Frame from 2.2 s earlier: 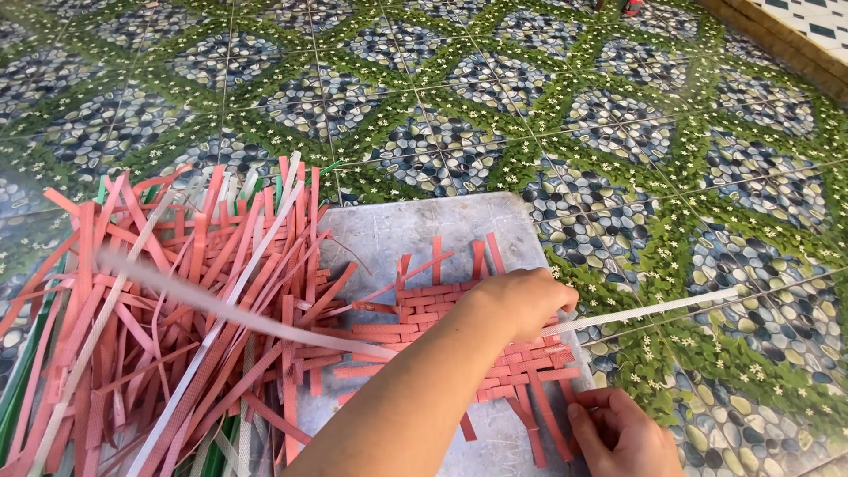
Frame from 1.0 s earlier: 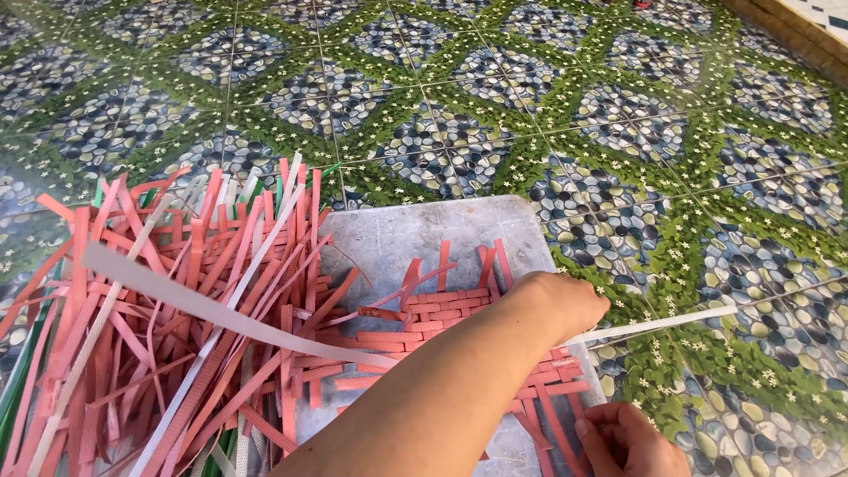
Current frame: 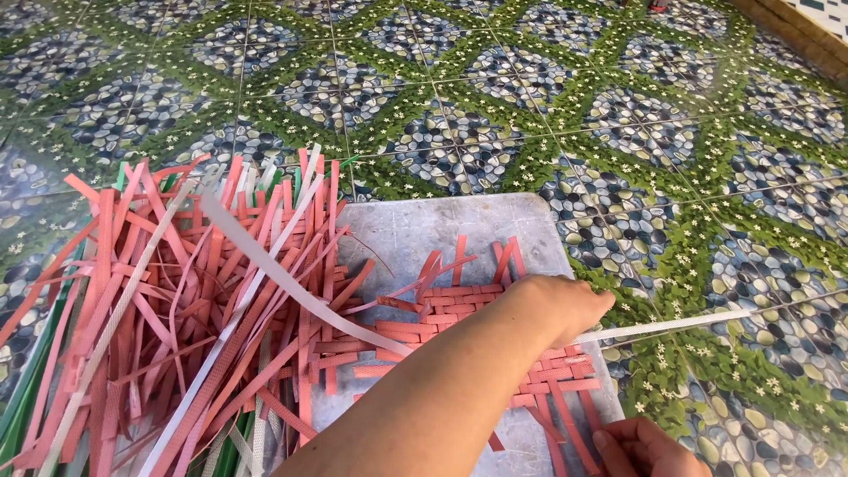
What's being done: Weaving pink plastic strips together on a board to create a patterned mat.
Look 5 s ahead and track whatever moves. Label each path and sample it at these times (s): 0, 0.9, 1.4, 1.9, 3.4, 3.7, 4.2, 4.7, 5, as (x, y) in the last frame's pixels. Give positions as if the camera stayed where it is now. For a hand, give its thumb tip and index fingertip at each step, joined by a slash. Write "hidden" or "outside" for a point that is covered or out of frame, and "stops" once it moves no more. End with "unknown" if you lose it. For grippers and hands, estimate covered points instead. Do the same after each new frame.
left hand: (541, 326)/(600, 306) (538, 350)/(566, 306) (534, 332)/(568, 285) (542, 335)/(573, 301) (531, 308)/(549, 307) (535, 308)/(549, 311) (544, 296)/(556, 290) (542, 304)/(557, 293) (538, 304)/(560, 313)

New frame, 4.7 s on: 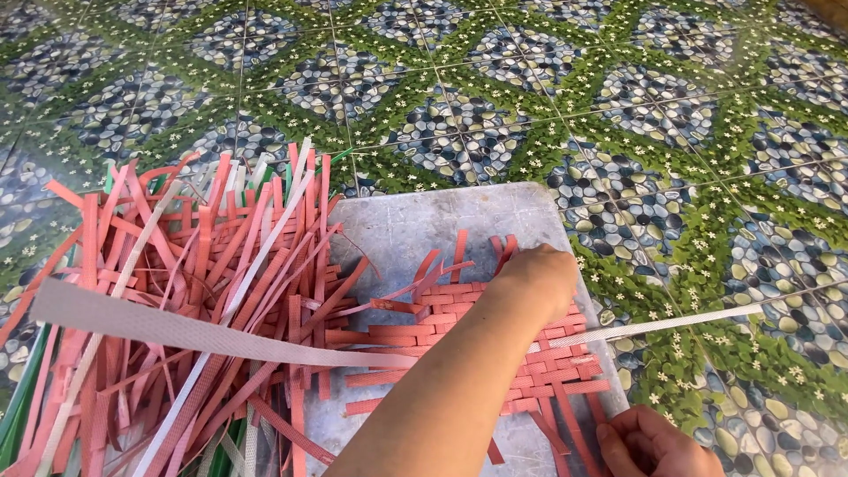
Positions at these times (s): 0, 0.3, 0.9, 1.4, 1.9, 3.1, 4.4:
left hand: (540, 298)/(557, 286) (536, 299)/(560, 307) (535, 299)/(571, 305) (549, 299)/(577, 308) (532, 317)/(587, 309) (540, 306)/(570, 310) (521, 285)/(542, 275)
right hand: (600, 427)/(607, 451) (600, 427)/(608, 452) (599, 424)/(608, 450) (602, 425)/(608, 449) (604, 425)/(607, 451) (604, 422)/(612, 444) (593, 424)/(602, 434)

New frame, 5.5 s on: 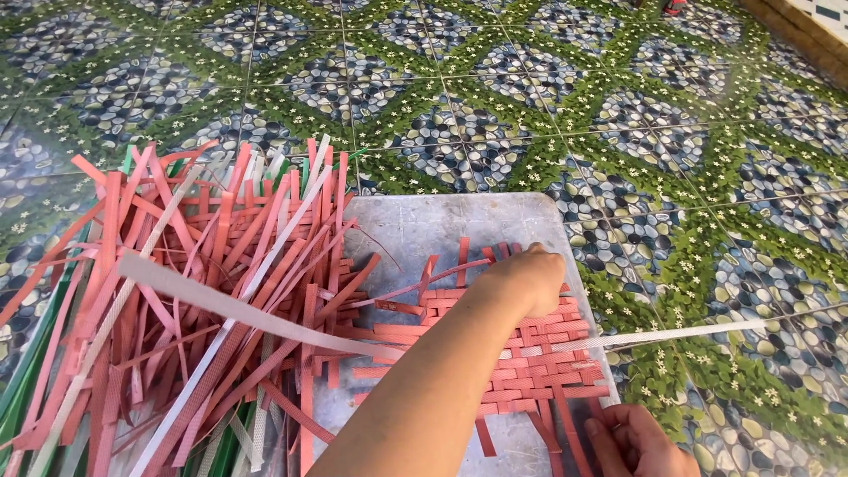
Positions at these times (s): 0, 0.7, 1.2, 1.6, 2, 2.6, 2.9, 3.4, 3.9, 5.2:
left hand: (524, 293)/(550, 275) (521, 300)/(552, 269) (520, 304)/(555, 250) (555, 320)/(563, 284) (545, 386)/(564, 337) (540, 378)/(559, 348) (530, 356)/(571, 314) (526, 349)/(549, 347) (570, 406)/(547, 361) (568, 404)/(574, 325)
right hand: (589, 423)/(597, 433) (606, 430)/(604, 419) (607, 430)/(608, 422) (604, 414)/(601, 411) (610, 428)/(604, 423) (618, 441)/(612, 443) (611, 434)/(605, 442) (610, 443)/(599, 439) (612, 442)/(604, 438) (600, 429)/(657, 463)

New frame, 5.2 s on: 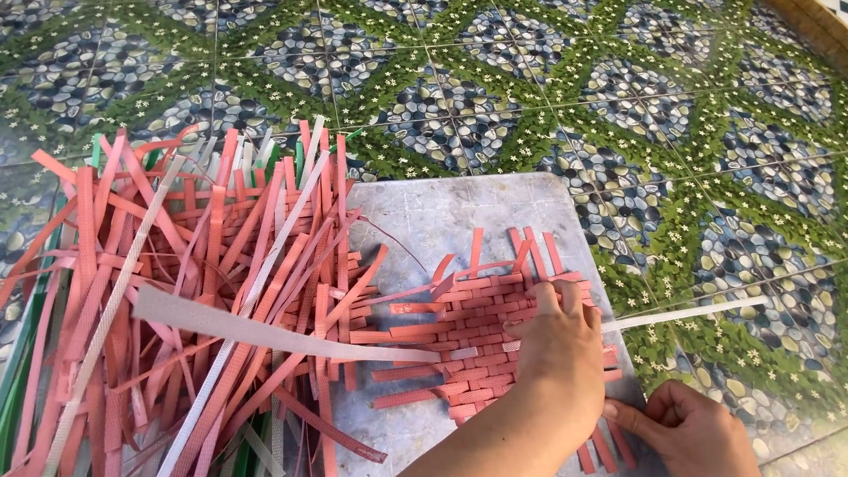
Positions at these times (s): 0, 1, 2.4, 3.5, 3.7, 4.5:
pink woven mat: (517, 342) (514, 333) (525, 342) (533, 352) stops
left hand: (582, 383)/(584, 303) (575, 369)/(574, 308) (552, 370)/(570, 314) unknown
right hand: (609, 403)/(665, 432) (602, 395)/(601, 383) (605, 406)/(598, 383) (672, 391)/(663, 392) (675, 336)/(659, 323) (587, 291)/(573, 304)

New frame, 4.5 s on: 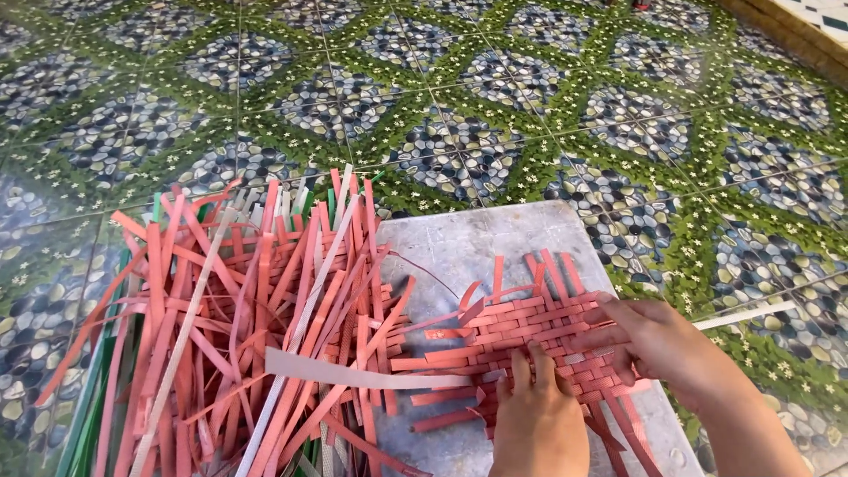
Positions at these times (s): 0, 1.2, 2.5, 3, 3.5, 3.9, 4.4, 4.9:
left hand: (568, 406)/(554, 378) (564, 413)/(556, 387) (563, 424)/(559, 407) (563, 419)/(560, 398) (561, 435)/(556, 390) (561, 434)/(558, 396) (554, 422)/(557, 383) (546, 423)/(549, 382)
right hand: (598, 296)/(587, 310) (619, 318)/(602, 361) (560, 328)/(575, 332) (556, 331)/(573, 337) (604, 309)/(597, 319) (604, 333)/(583, 345) (615, 335)/(578, 334) (635, 349)/(599, 360)

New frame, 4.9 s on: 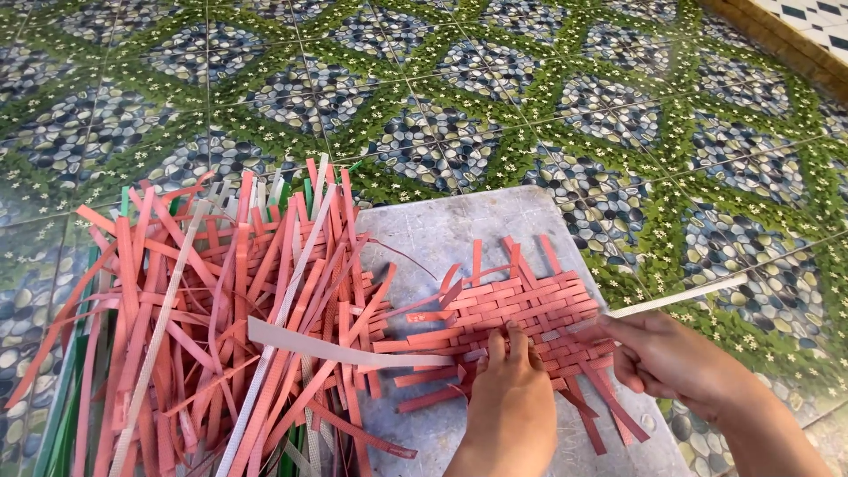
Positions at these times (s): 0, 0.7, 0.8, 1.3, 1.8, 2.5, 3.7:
left hand: (522, 402)/(525, 363) (520, 404)/(524, 360) (523, 404)/(526, 374) (532, 393)/(536, 353) (526, 355)/(527, 314) (546, 348)/(534, 316) (534, 330)/(555, 274)
right hand: (604, 326)/(572, 339) (605, 344)/(572, 361) (598, 343)/(635, 395) (595, 397)/(594, 379) (585, 400)/(595, 407) (579, 404)/(593, 407) (610, 410)/(609, 385)

